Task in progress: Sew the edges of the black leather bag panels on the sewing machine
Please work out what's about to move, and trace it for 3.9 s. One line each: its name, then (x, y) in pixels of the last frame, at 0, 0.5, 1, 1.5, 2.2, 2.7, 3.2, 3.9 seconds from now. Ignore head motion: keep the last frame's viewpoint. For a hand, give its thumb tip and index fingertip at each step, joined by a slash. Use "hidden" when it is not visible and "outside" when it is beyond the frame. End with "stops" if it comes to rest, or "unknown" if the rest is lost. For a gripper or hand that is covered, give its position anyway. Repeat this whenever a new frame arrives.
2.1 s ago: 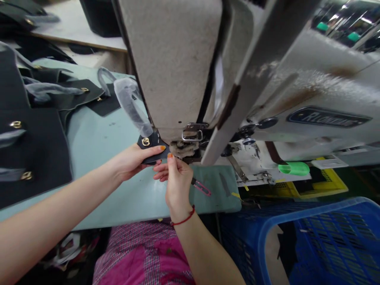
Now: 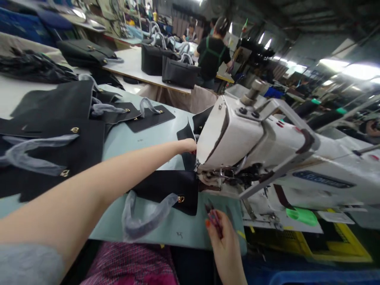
black leather bag panel with wrapped handle: (163, 190) (154, 186) (148, 185) (146, 179) (148, 182) (150, 179) (146, 180) (144, 175)
black leather bag panel with wrapped handle: hidden (179, 104) hidden hidden (184, 129) stops
pink thread snips: (214, 219) (185, 179) (210, 209) (222, 218) stops
right hand: (212, 218)/(209, 214) (184, 183)/(182, 194) (209, 213)/(208, 204) (191, 195)/(185, 201) (194, 188)/(194, 204) (192, 209)/(191, 225) (191, 211)/(188, 221) (189, 210)/(187, 222)

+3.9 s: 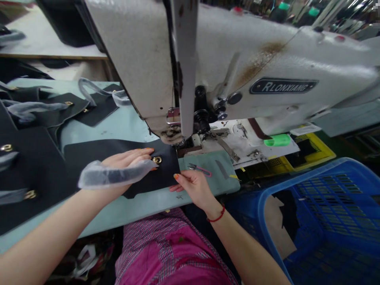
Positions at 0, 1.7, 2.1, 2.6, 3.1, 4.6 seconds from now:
black leather bag panel with wrapped handle: (122, 162) (139, 161) (136, 161) (133, 162) (133, 161) (143, 184)
right hand: (173, 175)/(177, 184) (169, 148)/(172, 163) (170, 150)/(173, 165) (172, 155)/(172, 164) (181, 172)/(177, 179) (182, 178)/(178, 183)

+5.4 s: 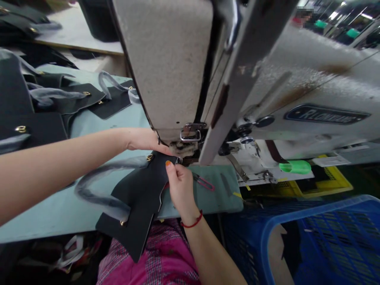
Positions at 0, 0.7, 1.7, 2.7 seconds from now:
black leather bag panel with wrapped handle: (141, 198) (165, 204) (163, 223) (165, 212)
left hand: (177, 151)/(169, 146) (149, 182)/(148, 169) (167, 189)/(165, 181) (168, 176)/(170, 170)
right hand: (169, 163)/(175, 181) (178, 196)/(181, 206) (177, 200)/(183, 219) (179, 183)/(181, 199)

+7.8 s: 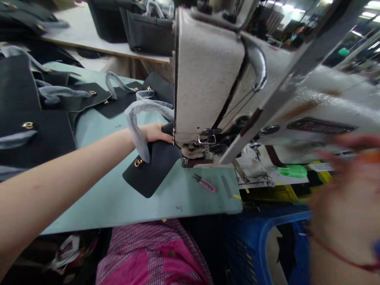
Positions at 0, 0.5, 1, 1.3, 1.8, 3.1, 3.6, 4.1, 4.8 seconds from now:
black leather bag panel with wrapped handle: hidden hidden (165, 170) (170, 167) (168, 165) (166, 171) (167, 174) (173, 173) (175, 175)

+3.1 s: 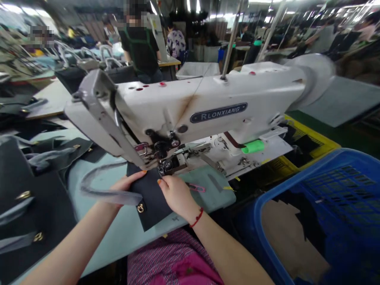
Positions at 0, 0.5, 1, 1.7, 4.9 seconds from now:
black leather bag panel with wrapped handle: (148, 188) (149, 190) (155, 188) (155, 188) (136, 176)
left hand: (150, 174)/(151, 172) (149, 174)/(151, 174) (154, 183)/(154, 179) (154, 182)/(152, 180) (157, 185)/(162, 195)
right hand: (160, 181)/(161, 188) (164, 183)/(164, 189) (172, 170)/(178, 174) (171, 170)/(180, 179) (162, 186)/(161, 199)

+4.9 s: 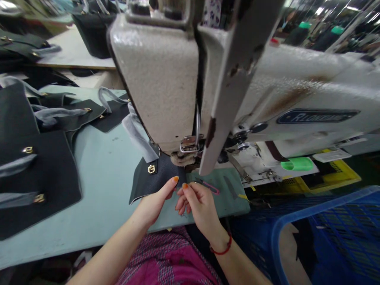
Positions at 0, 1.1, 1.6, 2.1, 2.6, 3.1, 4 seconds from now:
black leather bag panel with wrapped handle: (151, 162) (144, 150) (140, 179) (138, 183) (143, 188) (146, 195) (127, 187)
left hand: (174, 179)/(175, 190) (173, 160)/(169, 173) (177, 165)/(180, 162) (131, 229)/(125, 207) (163, 197)/(169, 160) (165, 191)/(163, 159) (152, 186)/(159, 177)
right hand: (184, 184)/(178, 197) (180, 200)/(175, 210) (184, 196)/(183, 206) (177, 169)/(182, 186) (177, 173)/(186, 190) (181, 168)/(189, 183) (182, 175)/(191, 190)

